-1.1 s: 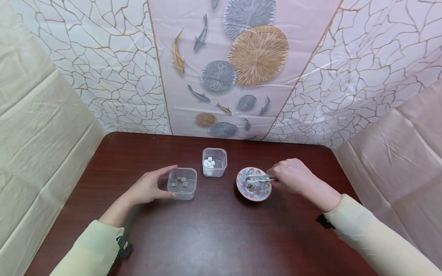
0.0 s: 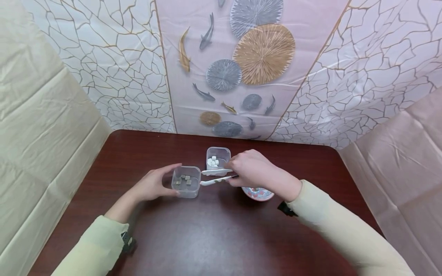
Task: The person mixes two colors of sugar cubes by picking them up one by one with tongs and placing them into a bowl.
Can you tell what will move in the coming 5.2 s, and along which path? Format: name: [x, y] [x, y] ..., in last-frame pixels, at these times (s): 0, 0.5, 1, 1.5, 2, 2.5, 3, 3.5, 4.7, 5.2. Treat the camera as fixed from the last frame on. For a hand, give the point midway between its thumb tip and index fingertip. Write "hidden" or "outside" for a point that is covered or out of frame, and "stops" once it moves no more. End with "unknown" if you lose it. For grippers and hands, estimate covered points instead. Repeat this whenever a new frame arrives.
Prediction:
white tongs: [220, 176] [202, 174] [194, 176] [191, 178] [189, 179] [189, 180] [192, 177] [191, 178] [191, 175] [198, 172]
brown sugar cube: [189, 182] hidden hidden hidden hidden hidden hidden hidden hidden [183, 175]
right hand: [237, 176] [219, 174] [210, 174] [203, 174] [199, 172] [199, 173] [205, 174] [203, 175] [206, 174] [216, 171]

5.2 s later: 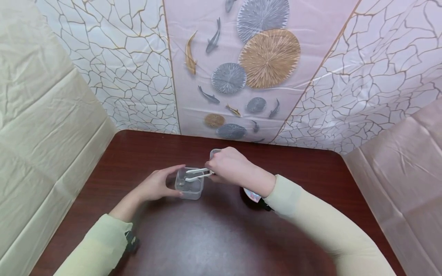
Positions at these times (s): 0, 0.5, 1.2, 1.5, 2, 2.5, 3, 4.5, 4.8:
white tongs: [202, 173] [224, 169] [264, 172] [268, 178] [265, 177] [232, 175] [206, 175] [196, 179] [195, 180]
brown sugar cube: [187, 176] [210, 170] [249, 172] [253, 178] [254, 188] hidden hidden hidden hidden
right hand: [219, 173] [241, 171] [279, 178] [284, 184] [279, 181] [249, 178] [224, 176] [207, 175] [208, 176]

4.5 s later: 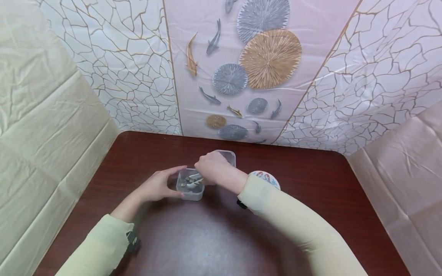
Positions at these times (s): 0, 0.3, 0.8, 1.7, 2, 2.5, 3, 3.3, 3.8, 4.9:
white tongs: [197, 179] [197, 181] [195, 180] [200, 176] [207, 173] [226, 171] [248, 171] [259, 172] [272, 178] [272, 179]
brown sugar cube: hidden hidden hidden [189, 177] [193, 175] [211, 170] [232, 171] [243, 170] [255, 176] hidden
right hand: [209, 176] [210, 177] [208, 177] [216, 177] [226, 175] [244, 173] [264, 175] [275, 177] [287, 182] [286, 184]

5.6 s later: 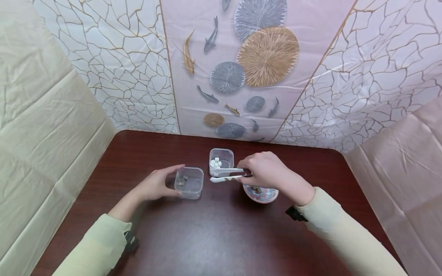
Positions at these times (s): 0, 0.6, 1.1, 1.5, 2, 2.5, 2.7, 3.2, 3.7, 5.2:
white tongs: [230, 174] [208, 174] [197, 175] [193, 176] [193, 176] [195, 176] [194, 176] [194, 179] [195, 175] [199, 173]
right hand: [246, 176] [227, 176] [214, 175] [207, 175] [207, 176] [211, 175] [211, 175] [208, 176] [210, 174] [217, 173]

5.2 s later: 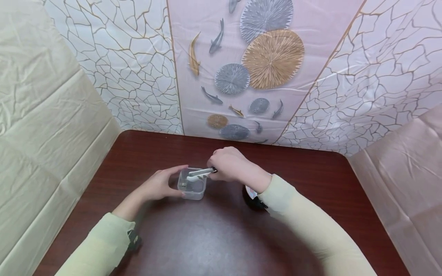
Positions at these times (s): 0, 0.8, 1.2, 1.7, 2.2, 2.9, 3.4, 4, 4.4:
white tongs: [202, 173] [244, 169] [265, 172] [282, 178] [281, 180] [252, 173] [218, 175] [202, 177] [196, 178]
brown sugar cube: [190, 176] [228, 168] [249, 171] [267, 176] [267, 180] hidden hidden hidden hidden
right hand: [220, 174] [262, 172] [281, 177] [296, 183] [295, 185] [267, 177] [236, 177] [218, 177] [211, 177]

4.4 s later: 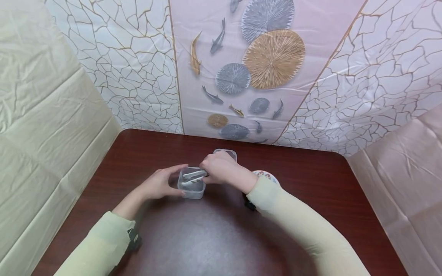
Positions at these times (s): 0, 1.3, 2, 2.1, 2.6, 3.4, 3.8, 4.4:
white tongs: [196, 177] [196, 178] [195, 179] [195, 179] [203, 172] [239, 172] [258, 174] [279, 179]
brown sugar cube: hidden [185, 183] [186, 183] [186, 183] [190, 176] [222, 172] [240, 173] [262, 177]
right hand: [211, 176] [211, 176] [208, 175] [210, 175] [221, 173] [255, 175] [274, 178] [291, 182]

